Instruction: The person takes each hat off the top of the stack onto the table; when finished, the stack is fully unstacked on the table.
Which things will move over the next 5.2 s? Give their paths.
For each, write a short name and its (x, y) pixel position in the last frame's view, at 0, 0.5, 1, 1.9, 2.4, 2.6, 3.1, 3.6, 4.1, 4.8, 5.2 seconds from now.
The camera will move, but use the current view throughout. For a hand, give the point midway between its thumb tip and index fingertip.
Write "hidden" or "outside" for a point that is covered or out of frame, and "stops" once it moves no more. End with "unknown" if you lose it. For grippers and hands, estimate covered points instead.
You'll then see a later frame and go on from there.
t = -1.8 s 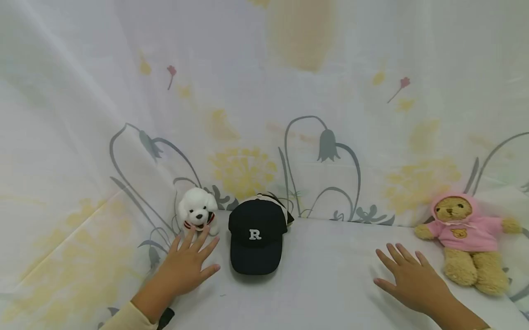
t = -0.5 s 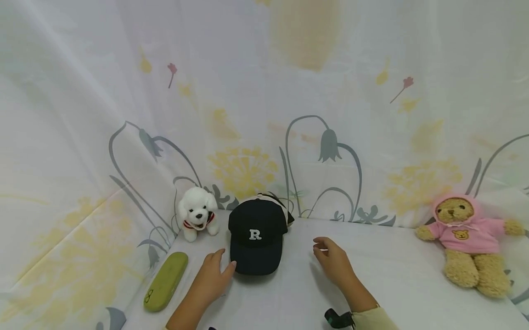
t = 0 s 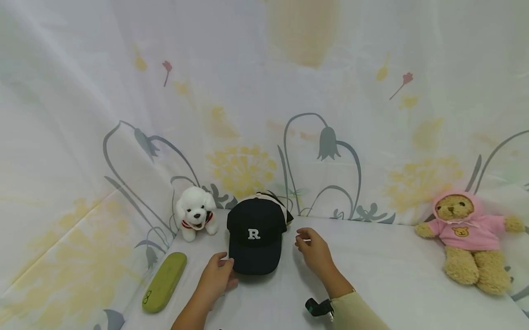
navy cap with white letter R: (255, 236) (255, 236) (255, 236) (258, 241) (264, 248) (269, 252) (288, 261) (307, 264) (318, 260) (323, 246) (324, 239)
left hand: (232, 254) (232, 259) (235, 258) (237, 262) (243, 270) (247, 274) (264, 281) (282, 284) (293, 279) (303, 267) (303, 259)
right hand: (299, 234) (290, 227) (286, 228) (288, 231) (295, 237) (301, 240) (321, 247) (339, 252) (349, 251) (352, 240) (351, 235)

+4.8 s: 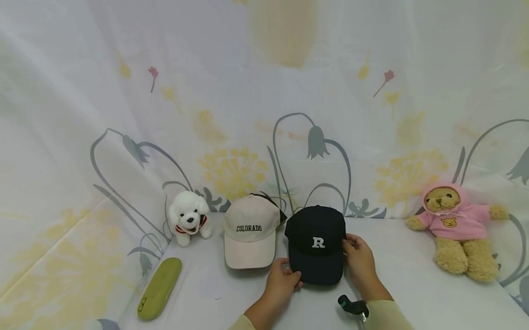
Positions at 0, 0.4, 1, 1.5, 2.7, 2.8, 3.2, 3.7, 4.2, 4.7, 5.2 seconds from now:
navy cap with white letter R: (316, 244) (316, 237) (313, 232) (312, 231) (308, 233) stops
left hand: (298, 266) (298, 258) (296, 254) (297, 254) (295, 262) (294, 263) (285, 273) (259, 276) (231, 264) (227, 259) (228, 258)
right hand: (345, 237) (344, 232) (341, 230) (339, 232) (341, 233) (341, 233) (333, 227) (307, 228) (290, 228) (283, 225) (281, 224)

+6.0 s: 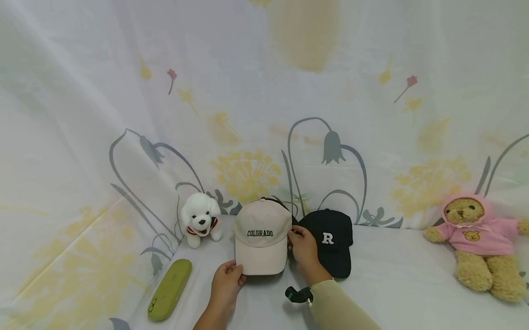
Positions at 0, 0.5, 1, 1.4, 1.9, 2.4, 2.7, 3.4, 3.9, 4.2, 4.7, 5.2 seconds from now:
beige COLORADO cap: (261, 237) (263, 240) (267, 242) (276, 247) (299, 253) (328, 262) (341, 268) (378, 279) (393, 284) (395, 280) (395, 267) (394, 259)
left hand: (242, 261) (242, 263) (245, 266) (253, 269) (273, 272) (298, 278) (310, 284) (344, 297) (360, 302) (364, 299) (369, 288) (373, 284)
right hand: (292, 228) (293, 229) (298, 232) (310, 238) (334, 248) (365, 258) (380, 263) (416, 277) (432, 281) (433, 276) (432, 266) (427, 259)

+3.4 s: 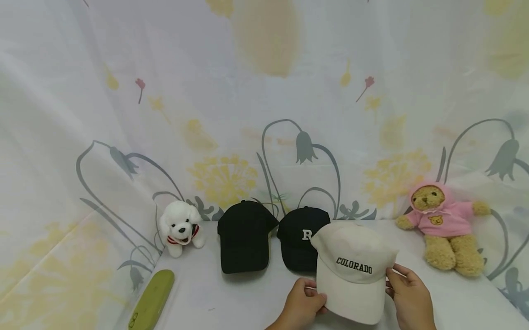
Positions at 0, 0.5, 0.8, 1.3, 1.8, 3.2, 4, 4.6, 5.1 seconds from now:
beige COLORADO cap: (354, 269) (368, 272) (370, 268) (371, 257) (369, 249) (367, 244) stops
left hand: (324, 289) (339, 292) (343, 290) (347, 278) (351, 275) (352, 274) (342, 288) (320, 299) (286, 290)
right hand: (389, 264) (404, 266) (405, 261) (405, 252) (400, 246) (400, 246) (402, 247) (351, 247) (319, 245)

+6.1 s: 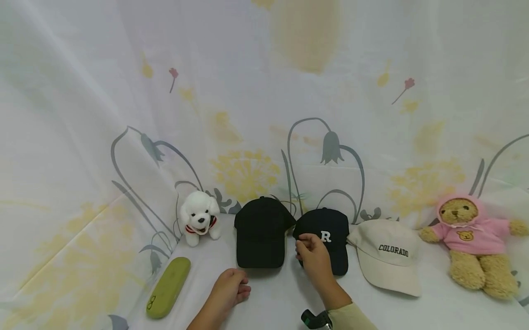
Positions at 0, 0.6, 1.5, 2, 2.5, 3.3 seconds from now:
left hand: (249, 273) (237, 260) stops
right hand: (300, 239) (295, 231) (297, 222) stops

